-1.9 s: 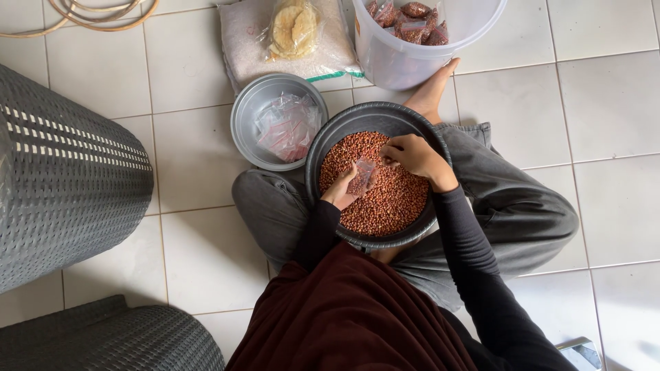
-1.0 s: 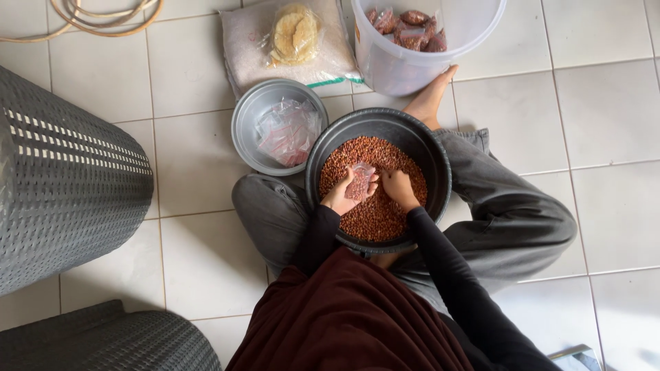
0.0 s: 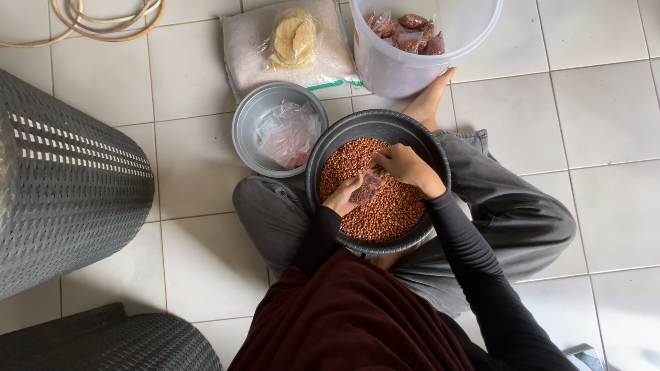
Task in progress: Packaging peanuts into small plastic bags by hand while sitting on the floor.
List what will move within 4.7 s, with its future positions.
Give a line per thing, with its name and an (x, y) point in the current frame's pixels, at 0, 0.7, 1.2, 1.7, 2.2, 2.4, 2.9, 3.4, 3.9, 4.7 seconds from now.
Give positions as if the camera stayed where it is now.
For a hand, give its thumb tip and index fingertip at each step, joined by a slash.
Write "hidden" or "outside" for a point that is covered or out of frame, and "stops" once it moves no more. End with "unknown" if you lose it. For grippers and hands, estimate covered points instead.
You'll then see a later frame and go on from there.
small clear zip bag of peanuts: (366, 187) (363, 183) (366, 188) (362, 194) (370, 181) (377, 183) (379, 190) (384, 183) (389, 165) (373, 195)
left hand: (362, 171)/(377, 182) (358, 172)/(376, 173) (361, 170)/(378, 176) (357, 174)/(374, 177) (391, 187)/(385, 179) (391, 189)/(385, 188) (390, 195)/(384, 197) (399, 184)/(391, 192) (410, 173)/(414, 153) (371, 188)/(370, 184)
right hand: (371, 154)/(373, 165) (381, 177)/(384, 188) (381, 156)/(381, 163) (368, 184)/(357, 174) (374, 182)/(374, 167) (375, 184)/(372, 173) (374, 195)/(372, 178) (376, 183)/(375, 177) (377, 186)/(381, 166) (379, 185)/(377, 189)

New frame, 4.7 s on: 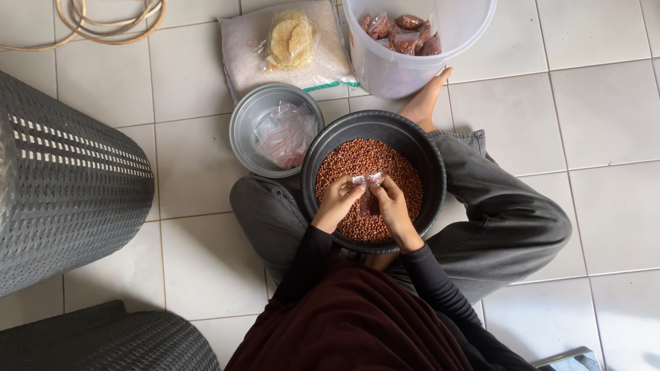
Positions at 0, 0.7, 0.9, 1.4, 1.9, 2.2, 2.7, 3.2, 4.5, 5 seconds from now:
left hand: (365, 187)/(364, 183) (361, 192)/(358, 191) (360, 195)/(357, 193) (357, 190)/(354, 193) (363, 195)/(364, 192) (362, 190)/(363, 189) (360, 188)/(359, 187) (366, 193)/(363, 190) (354, 185)/(353, 185) (358, 174)/(356, 174)
right hand: (372, 184)/(370, 188) (362, 187)/(362, 187) (365, 190)/(364, 189) (360, 193)/(363, 191) (377, 182)/(374, 187) (366, 189)/(366, 189) (365, 190)/(366, 191) (364, 190)/(365, 191) (364, 196)/(364, 191) (368, 187)/(368, 183)

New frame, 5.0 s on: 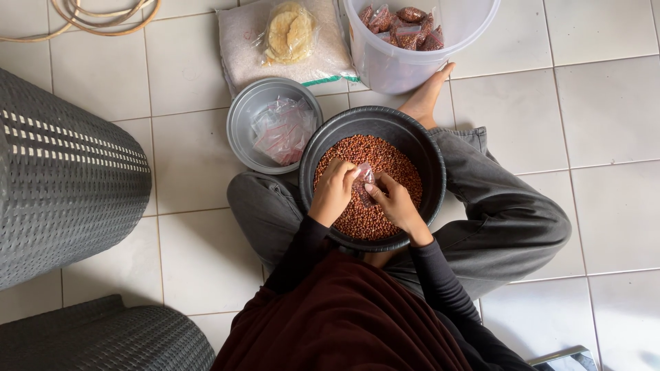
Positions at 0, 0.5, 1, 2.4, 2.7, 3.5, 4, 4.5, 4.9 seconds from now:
small clear zip bag of peanuts: (364, 183) (364, 185) (365, 188) (359, 191) (352, 190) (240, 207) (290, 174) (363, 154) (433, 41)
left hand: (356, 172)/(354, 172) (363, 170)/(360, 170) (364, 171)/(363, 172) (356, 187)/(355, 174) (347, 220)/(345, 215) (195, 236)/(196, 236) (261, 193)/(257, 187) (363, 158)/(357, 148) (400, 47)/(401, 34)
right hand: (367, 186)/(366, 181) (364, 186)/(365, 181) (363, 189)/(364, 180) (364, 197)/(364, 190) (358, 215)/(358, 211) (203, 238)/(209, 237) (277, 185)/(284, 186) (356, 173)/(365, 164) (427, 39)/(441, 32)

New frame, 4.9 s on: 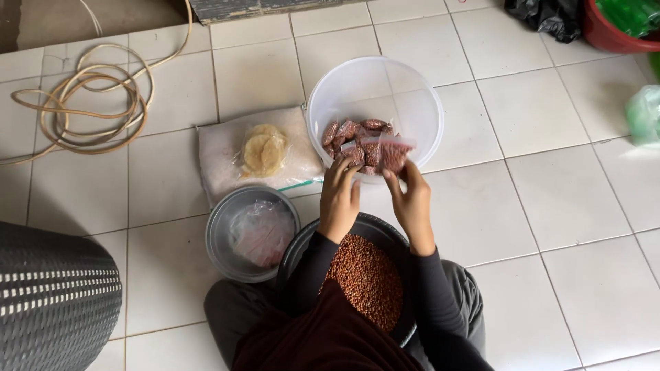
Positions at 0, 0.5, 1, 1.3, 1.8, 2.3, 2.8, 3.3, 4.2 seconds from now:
small clear zip bag of peanuts: (392, 155) (368, 165) stops
small clear zip bag of peanuts: hidden hidden hidden hidden (254, 235) (242, 250) (322, 317) (328, 318) (326, 302)
translucent white plastic bucket: (375, 120) (380, 125) (388, 138) (389, 147) stops
left hand: (359, 179)/(359, 168) (375, 196)/(365, 185) (367, 223)/(370, 206) (268, 256)/(262, 243) (245, 246)/(233, 240) (257, 275)/(209, 262) (341, 319)/(318, 297) (343, 326)/(325, 296) (338, 306)/(312, 282)
right hand: (382, 173)/(395, 163) (386, 172)/(389, 187) (389, 192)/(392, 197) (304, 229)/(298, 220) (257, 235)/(263, 233) (255, 251)/(252, 258) (337, 315)/(326, 326) (343, 310)/(334, 314) (341, 299)/(342, 291)

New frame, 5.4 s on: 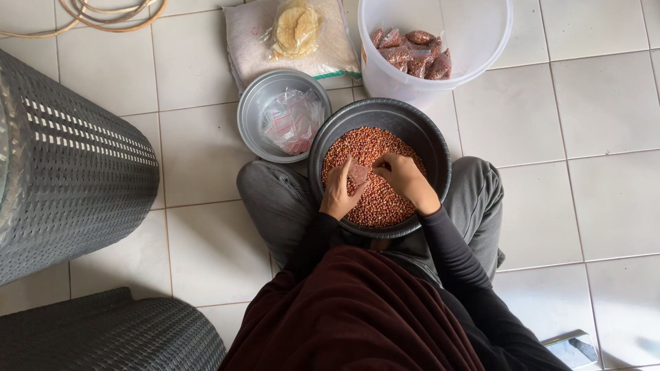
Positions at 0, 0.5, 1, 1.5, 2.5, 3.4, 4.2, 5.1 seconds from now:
right hand: (375, 172)/(374, 168) (372, 161)/(369, 156) (372, 191)/(374, 187) (370, 165)/(368, 161) (378, 166)/(378, 173) (363, 186)/(365, 182) (366, 160)/(361, 157) (374, 170)/(375, 167)

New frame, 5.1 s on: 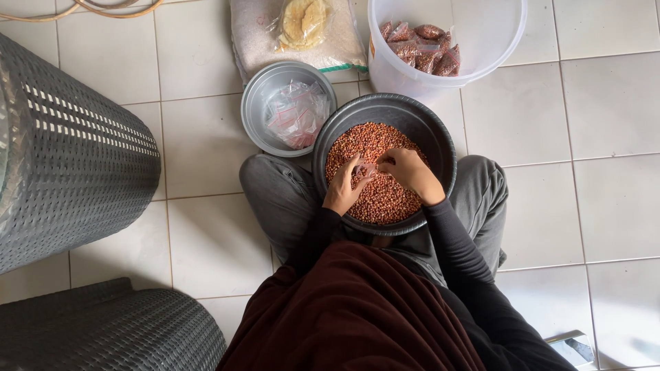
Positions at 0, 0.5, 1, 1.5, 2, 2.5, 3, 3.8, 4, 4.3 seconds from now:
right hand: (379, 166)/(379, 163) (373, 156)/(370, 154) (377, 186)/(386, 182) (376, 165)/(376, 162) (384, 161)/(386, 157) (373, 182)/(374, 184) (373, 161)/(369, 160) (376, 180)/(376, 180) (374, 166)/(371, 166) (379, 160)/(374, 159)

